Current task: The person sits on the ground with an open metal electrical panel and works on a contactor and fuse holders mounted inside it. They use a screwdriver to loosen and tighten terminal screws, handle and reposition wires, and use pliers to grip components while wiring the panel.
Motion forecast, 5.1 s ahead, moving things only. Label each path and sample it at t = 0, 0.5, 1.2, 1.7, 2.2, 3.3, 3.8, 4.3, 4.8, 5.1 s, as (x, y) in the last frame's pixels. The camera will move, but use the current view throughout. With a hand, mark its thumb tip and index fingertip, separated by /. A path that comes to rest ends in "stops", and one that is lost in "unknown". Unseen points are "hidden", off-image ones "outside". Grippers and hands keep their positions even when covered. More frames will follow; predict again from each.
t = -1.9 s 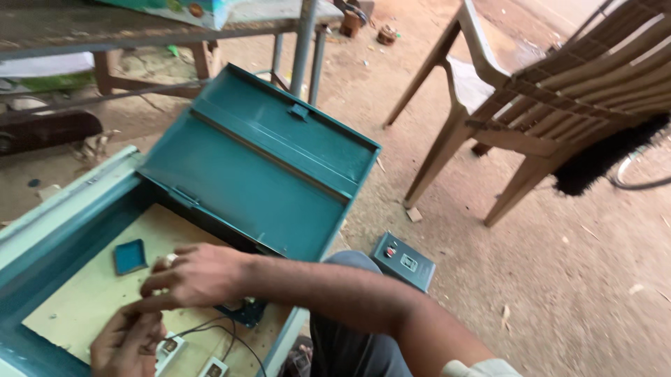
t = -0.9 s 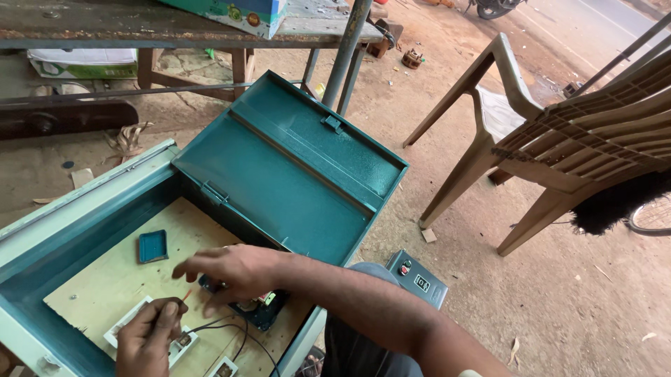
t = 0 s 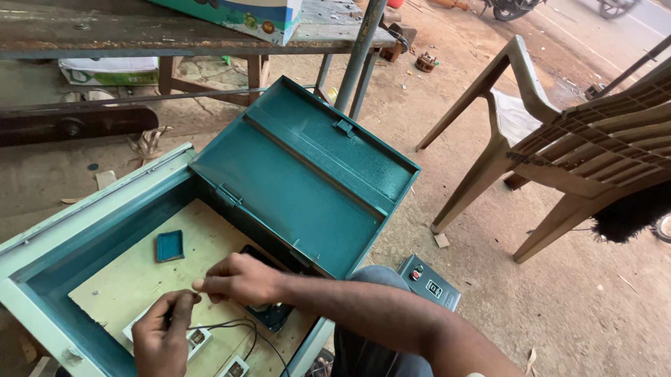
black wire with stripped copper end: (194, 294) (190, 311) (180, 286) (177, 253) (213, 260) (205, 268) (197, 268) (211, 267) (191, 315) (194, 313)
green-handled screwdriver: hidden hidden hidden hidden hidden hidden outside (429, 339) (440, 267) (448, 212)
left hand: (188, 297)/(195, 297) (181, 307)/(196, 312) (177, 295)/(186, 279) (179, 252)/(178, 250) (206, 262)/(212, 254) (199, 274)/(207, 262) (194, 272)/(197, 266) (209, 268)/(207, 264) (208, 263)/(206, 260) (209, 262)/(207, 259)
right hand: (197, 289)/(215, 300) (204, 307)/(199, 299) (224, 239)/(236, 250) (212, 241)/(222, 241) (213, 252)/(217, 249) (431, 274)/(426, 276) outside outside (479, 353)/(489, 361) (455, 231)/(454, 238)

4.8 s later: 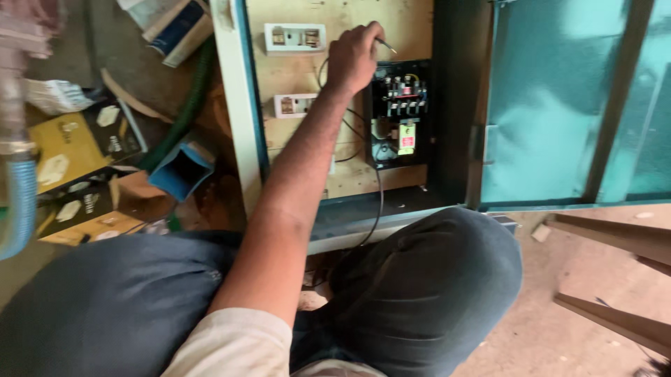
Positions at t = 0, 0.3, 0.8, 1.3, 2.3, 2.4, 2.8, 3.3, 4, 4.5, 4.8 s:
black wire with stripped copper end: (321, 71) (322, 71) (324, 72) (325, 75) (328, 81) (328, 81) (329, 79) (330, 80) (332, 76) stops
green-handled screwdriver: (570, 295) outside (473, 77) (467, 80) (452, 82) (451, 78) (450, 75) (450, 76) (447, 75) (449, 80) (449, 82)
left hand: (380, 35)/(383, 30) (379, 33)/(381, 29) (375, 33)/(382, 33) (369, 47)/(380, 44) (374, 50)/(378, 45) (375, 49)/(377, 43) (376, 51)/(380, 48) (378, 51)/(383, 50) (377, 51)/(384, 50) (378, 59)/(390, 58) (392, 62)/(397, 60)
right hand: (469, 324)/(467, 332) (670, 320)/(643, 313) (479, 78)/(497, 69) (476, 81)/(484, 76) (460, 84)/(467, 80) (462, 81)/(466, 79) (456, 79)/(465, 76) (456, 89)/(465, 75) (446, 83)/(473, 74) (454, 84)/(475, 81) (456, 82)/(475, 81)

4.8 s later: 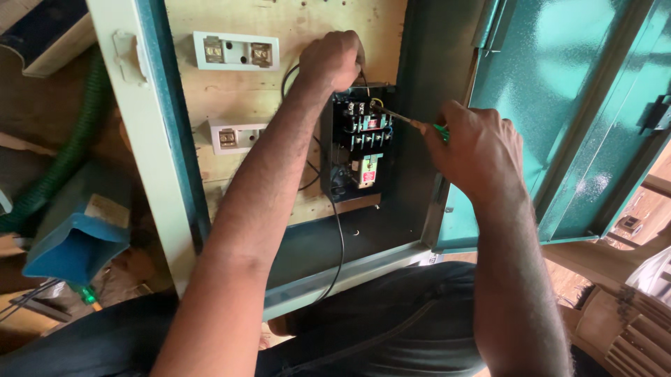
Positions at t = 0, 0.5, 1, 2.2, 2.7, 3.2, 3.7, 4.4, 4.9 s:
black wire with stripped copper end: (285, 80) (282, 88) (283, 90) (294, 72) (295, 74) (302, 71) (319, 80) (301, 67) (317, 79)
left hand: (352, 69)/(358, 67) (349, 75)/(347, 66) (354, 78)/(355, 72) (358, 68)/(365, 64) (363, 72)/(378, 60) (376, 89)/(381, 87) (381, 96)/(388, 90) (378, 90)/(385, 85) (379, 100)/(387, 92)
right hand: (428, 129)/(447, 130) (430, 130)/(446, 130) (428, 130)/(441, 130) (420, 124)/(448, 136) (423, 139)/(443, 118) (415, 134)/(446, 131) (410, 135)/(442, 125) (413, 132)/(448, 134) (416, 129)/(447, 137)

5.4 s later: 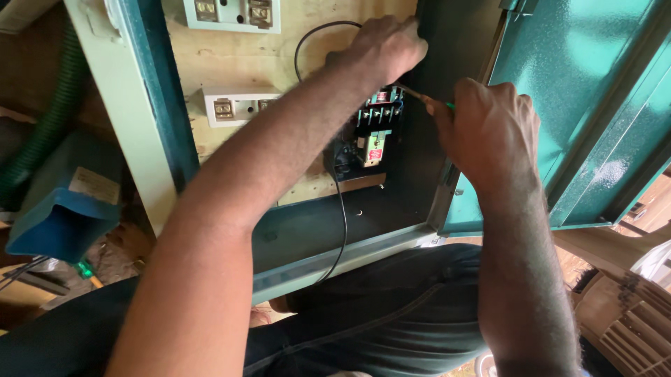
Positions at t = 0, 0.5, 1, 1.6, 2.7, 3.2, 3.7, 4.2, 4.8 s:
black wire with stripped copper end: (304, 38) (305, 40) (289, 48) (304, 34) (301, 42) (301, 39) (291, 42) (289, 42) (319, 50)
green-handled screwdriver: (431, 101) (431, 102) (423, 98) (443, 100) (487, 133) (477, 120) (474, 120) (470, 124) (476, 65)
left hand: (404, 54)/(408, 52) (409, 53)/(414, 34) (404, 58)/(410, 51) (390, 60)/(392, 59) (396, 74)/(402, 64) (386, 74)/(392, 63) (387, 56)/(386, 53) (383, 62)/(385, 59) (412, 73)/(410, 72)
right hand: (429, 103)/(465, 115) (427, 105)/(464, 117) (426, 102)/(456, 115) (438, 102)/(473, 109) (489, 141)/(511, 145) (477, 130)/(504, 134) (475, 130)/(500, 133) (474, 133)/(497, 131) (461, 95)/(480, 69)

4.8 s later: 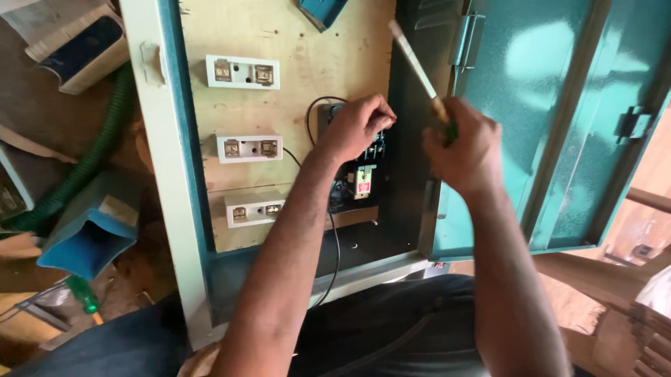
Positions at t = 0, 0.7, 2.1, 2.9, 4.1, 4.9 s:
green-handled screwdriver: (437, 106) (387, 143) (433, 124) (428, 122) (445, 103) (422, 114)
left hand: (390, 118)/(388, 118) (389, 133)/(388, 127) (389, 134)/(390, 128) (386, 130)/(387, 125) (387, 121)/(386, 117) (384, 117)/(381, 114)
right hand: (429, 130)/(441, 109) (388, 142)/(393, 134) (408, 130)/(405, 145) (400, 130)/(402, 142) (415, 108)/(421, 129) (397, 126)/(395, 136)

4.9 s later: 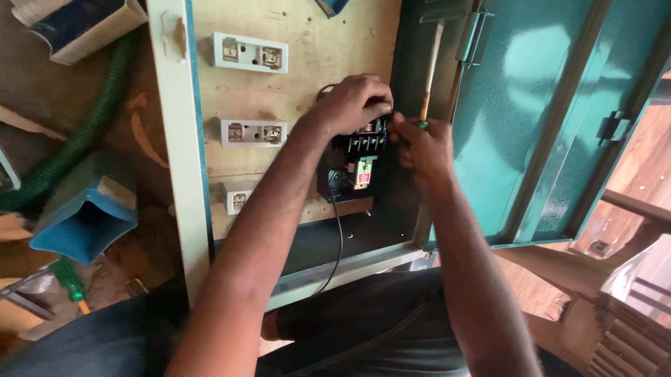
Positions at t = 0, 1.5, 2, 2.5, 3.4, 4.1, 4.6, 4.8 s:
black wire with stripped copper end: (324, 88) hidden hidden (315, 89) (313, 100) (311, 98) stops
green-handled screwdriver: (425, 108) (488, 130) (481, 129) (480, 113) (508, 123) (509, 116) (502, 114) (500, 111)
right hand: (400, 118)/(397, 128) (461, 135)/(459, 131) (458, 140)/(458, 132) (458, 121)/(461, 116) (494, 135)/(498, 120) (499, 126)/(499, 112) (493, 122)/(495, 110) (492, 122)/(495, 110)

